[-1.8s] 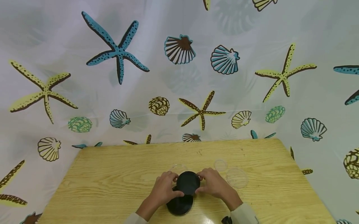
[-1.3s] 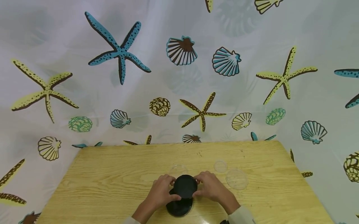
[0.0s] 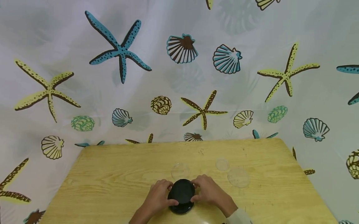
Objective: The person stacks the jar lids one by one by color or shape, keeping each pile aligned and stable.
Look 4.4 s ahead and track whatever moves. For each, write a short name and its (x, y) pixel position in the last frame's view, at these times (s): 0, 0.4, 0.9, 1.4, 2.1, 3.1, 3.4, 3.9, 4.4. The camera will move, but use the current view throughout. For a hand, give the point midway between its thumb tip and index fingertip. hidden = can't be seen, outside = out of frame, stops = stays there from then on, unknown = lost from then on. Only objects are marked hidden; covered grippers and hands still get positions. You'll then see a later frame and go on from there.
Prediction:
smaller black jar lid: (183, 191) (180, 193) (177, 194) (177, 194) (178, 194) (179, 196) (180, 200) stops
left hand: (168, 187) (167, 188) (166, 190) (166, 191) (166, 192) (165, 191) (165, 190) (165, 186) (169, 180)
right hand: (180, 184) (179, 185) (178, 187) (178, 189) (179, 190) (180, 189) (183, 187) (185, 183) (189, 177)

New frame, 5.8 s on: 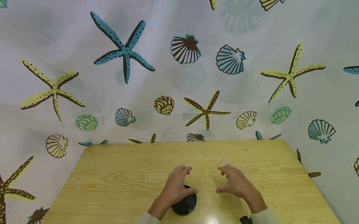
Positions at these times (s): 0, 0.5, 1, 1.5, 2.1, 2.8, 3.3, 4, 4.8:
left hand: (185, 172) (188, 172) (191, 172) (195, 171) (201, 170) (207, 170) (212, 170) (215, 172) (217, 174)
right hand: (203, 172) (205, 171) (212, 170) (215, 169) (222, 169) (226, 170) (228, 170) (230, 171) (231, 173)

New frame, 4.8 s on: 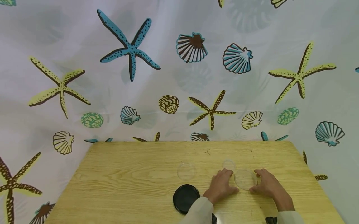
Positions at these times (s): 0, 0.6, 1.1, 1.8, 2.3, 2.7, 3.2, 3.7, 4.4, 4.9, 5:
large clear plastic lid: (246, 179) (245, 179) (245, 179) (245, 180) (245, 180) (244, 179) (243, 179) (242, 175) (238, 172) (236, 171) (235, 171)
left hand: (221, 174) (222, 175) (223, 174) (223, 173) (222, 173) (222, 173) (221, 172) (220, 168) (217, 165) (214, 164) (214, 164)
right hand: (235, 173) (235, 175) (235, 175) (234, 176) (234, 175) (234, 174) (233, 173) (232, 170) (229, 167) (226, 166) (225, 166)

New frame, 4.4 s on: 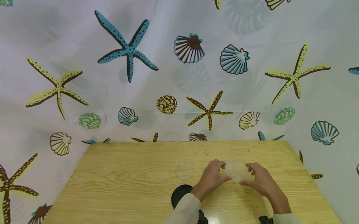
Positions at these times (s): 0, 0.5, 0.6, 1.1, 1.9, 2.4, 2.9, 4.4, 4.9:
large clear plastic lid: (236, 171) (233, 170) (232, 170) (229, 170) (223, 175) (220, 178) (217, 181) (214, 190) (214, 192)
left hand: (215, 165) (212, 164) (212, 164) (209, 165) (204, 168) (201, 171) (197, 175) (195, 183) (195, 185)
right hand: (226, 167) (224, 166) (223, 166) (220, 166) (215, 169) (212, 172) (210, 175) (207, 183) (208, 185)

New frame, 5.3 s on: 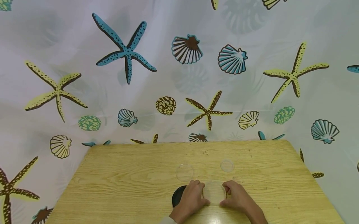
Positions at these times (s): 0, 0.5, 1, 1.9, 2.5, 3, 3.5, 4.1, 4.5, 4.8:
left hand: (195, 187) (195, 188) (195, 187) (196, 182) (194, 179) (192, 176) (189, 172) (185, 168) (181, 165) (180, 164)
right hand: (207, 188) (206, 190) (207, 190) (208, 182) (207, 178) (206, 174) (204, 169) (201, 166) (198, 164) (196, 162)

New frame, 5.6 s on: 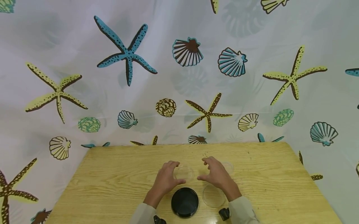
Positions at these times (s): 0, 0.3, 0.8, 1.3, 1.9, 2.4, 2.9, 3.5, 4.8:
right hand: (188, 162) (186, 163) (183, 163) (180, 164) (179, 166) stops

